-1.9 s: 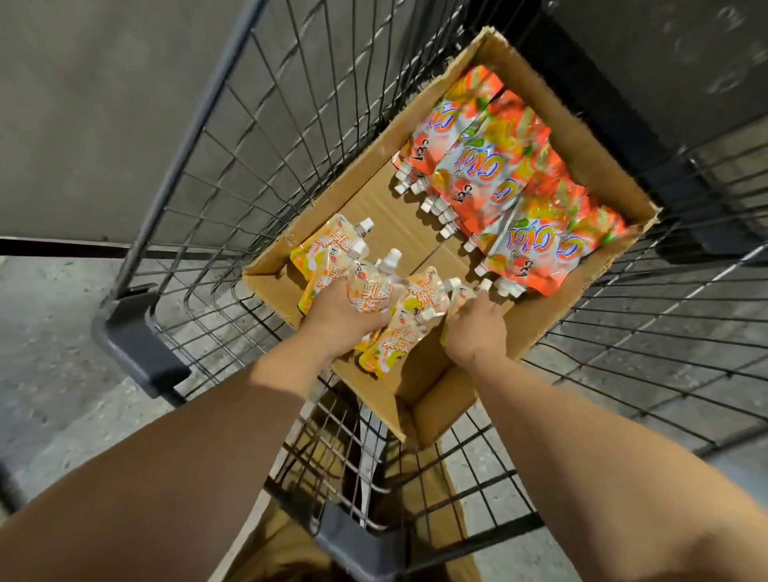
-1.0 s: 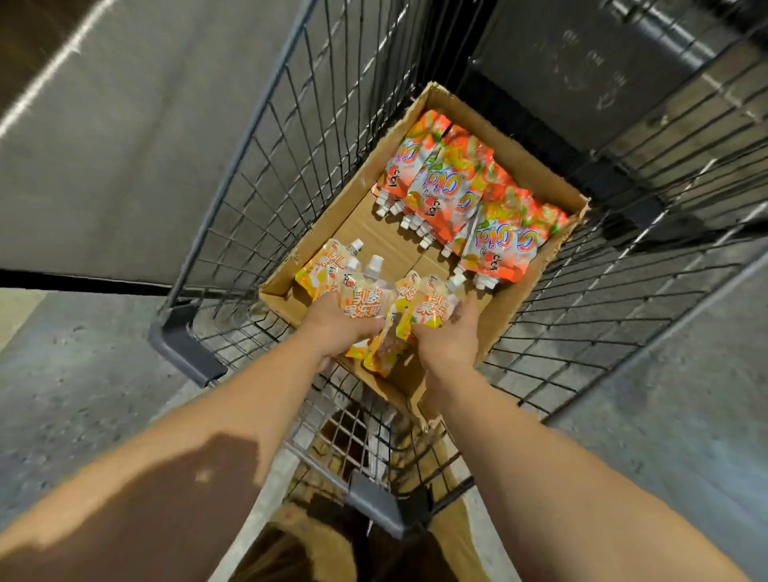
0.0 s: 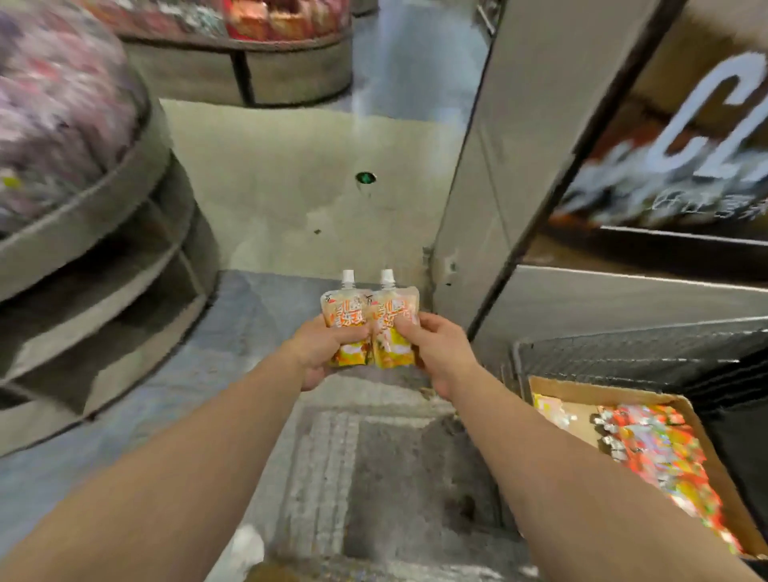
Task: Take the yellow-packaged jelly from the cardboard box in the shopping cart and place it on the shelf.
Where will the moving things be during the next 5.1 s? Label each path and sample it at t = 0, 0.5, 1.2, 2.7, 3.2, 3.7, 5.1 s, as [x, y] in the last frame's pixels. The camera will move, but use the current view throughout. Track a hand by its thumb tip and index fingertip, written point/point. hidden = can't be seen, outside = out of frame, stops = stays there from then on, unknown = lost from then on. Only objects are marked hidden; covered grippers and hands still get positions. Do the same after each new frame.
yellow jelly pouch: [347, 324] outside outside outside outside outside outside
yellow jelly pouch: [394, 324] outside outside outside outside stops
left hand: [371, 335]/[369, 322] outside outside outside outside outside outside
right hand: [393, 323]/[391, 323] outside outside outside outside outside outside

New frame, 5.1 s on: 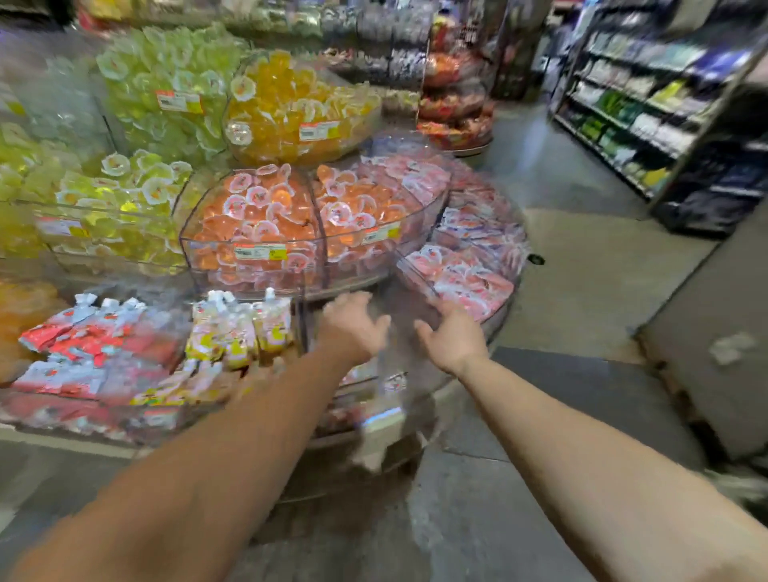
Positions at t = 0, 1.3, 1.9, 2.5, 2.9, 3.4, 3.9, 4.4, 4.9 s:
left hand: [386, 315]/[364, 297] outside outside outside outside outside outside outside outside
right hand: [417, 321]/[425, 301] outside outside outside outside outside outside outside outside

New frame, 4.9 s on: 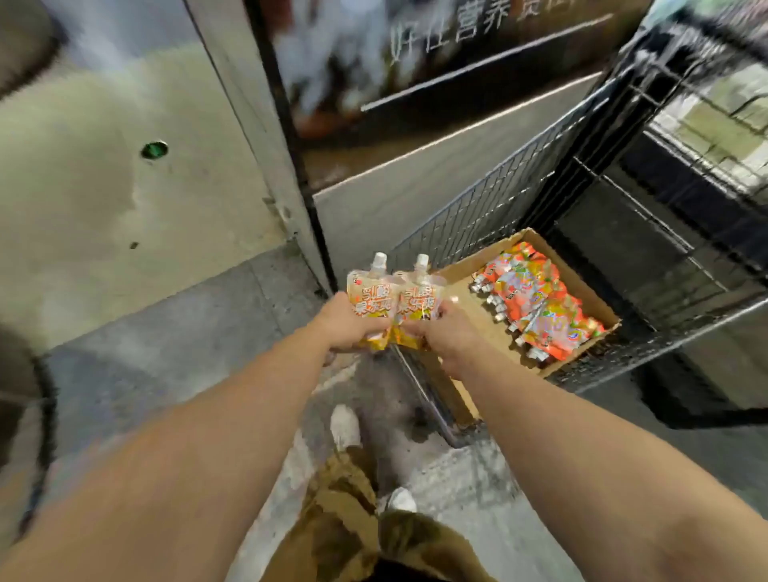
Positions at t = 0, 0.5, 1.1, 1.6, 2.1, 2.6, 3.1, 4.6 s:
yellow jelly pouch: [373, 305] outside hidden hidden hidden hidden hidden hidden
yellow jelly pouch: [416, 306] outside hidden hidden hidden hidden hidden hidden
left hand: [392, 324]/[377, 313] outside unknown
right hand: [399, 330]/[409, 309] outside unknown

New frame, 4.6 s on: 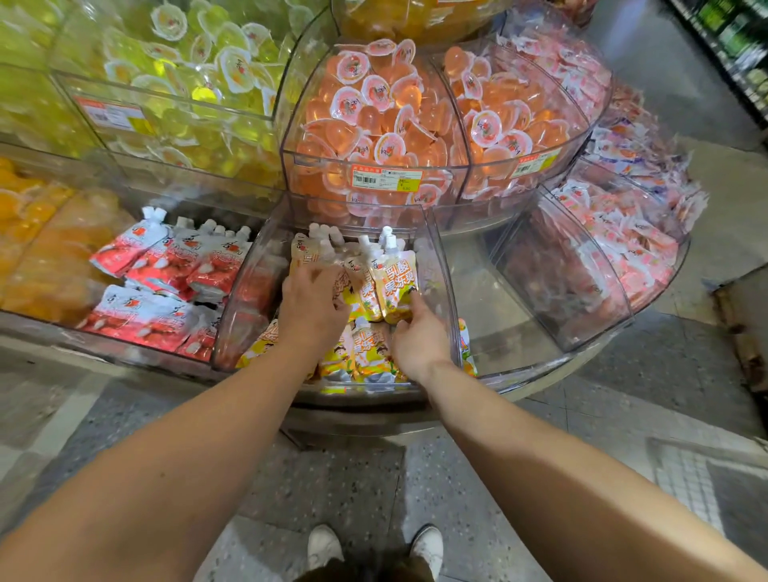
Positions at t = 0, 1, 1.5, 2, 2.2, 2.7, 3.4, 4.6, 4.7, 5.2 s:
yellow jelly pouch: [326, 278] [388, 316] hidden hidden hidden hidden hidden hidden hidden hidden
yellow jelly pouch: [395, 282] [455, 317] hidden hidden hidden hidden hidden hidden hidden hidden
left hand: [345, 301]/[342, 271] [722, 349]/[667, 300] outside outside outside outside outside outside outside outside
right hand: [402, 322]/[410, 292] [735, 356]/[737, 323] outside outside outside outside outside outside outside outside

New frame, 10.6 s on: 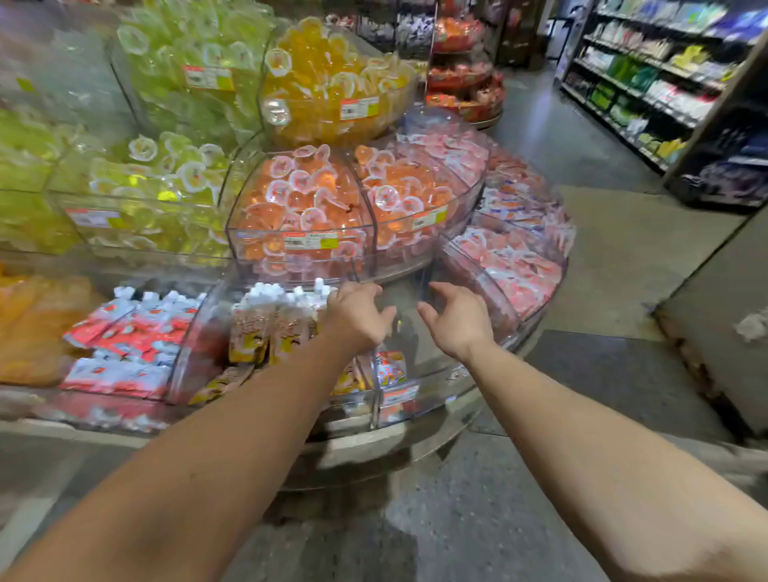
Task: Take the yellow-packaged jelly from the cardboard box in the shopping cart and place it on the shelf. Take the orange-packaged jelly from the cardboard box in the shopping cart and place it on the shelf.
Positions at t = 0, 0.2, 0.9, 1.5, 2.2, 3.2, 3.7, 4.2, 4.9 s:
left hand: [398, 306]/[380, 297] [562, 348]/[533, 325] outside outside outside outside outside outside outside
right hand: [419, 304]/[429, 286] [593, 339]/[597, 320] outside outside outside outside outside outside outside

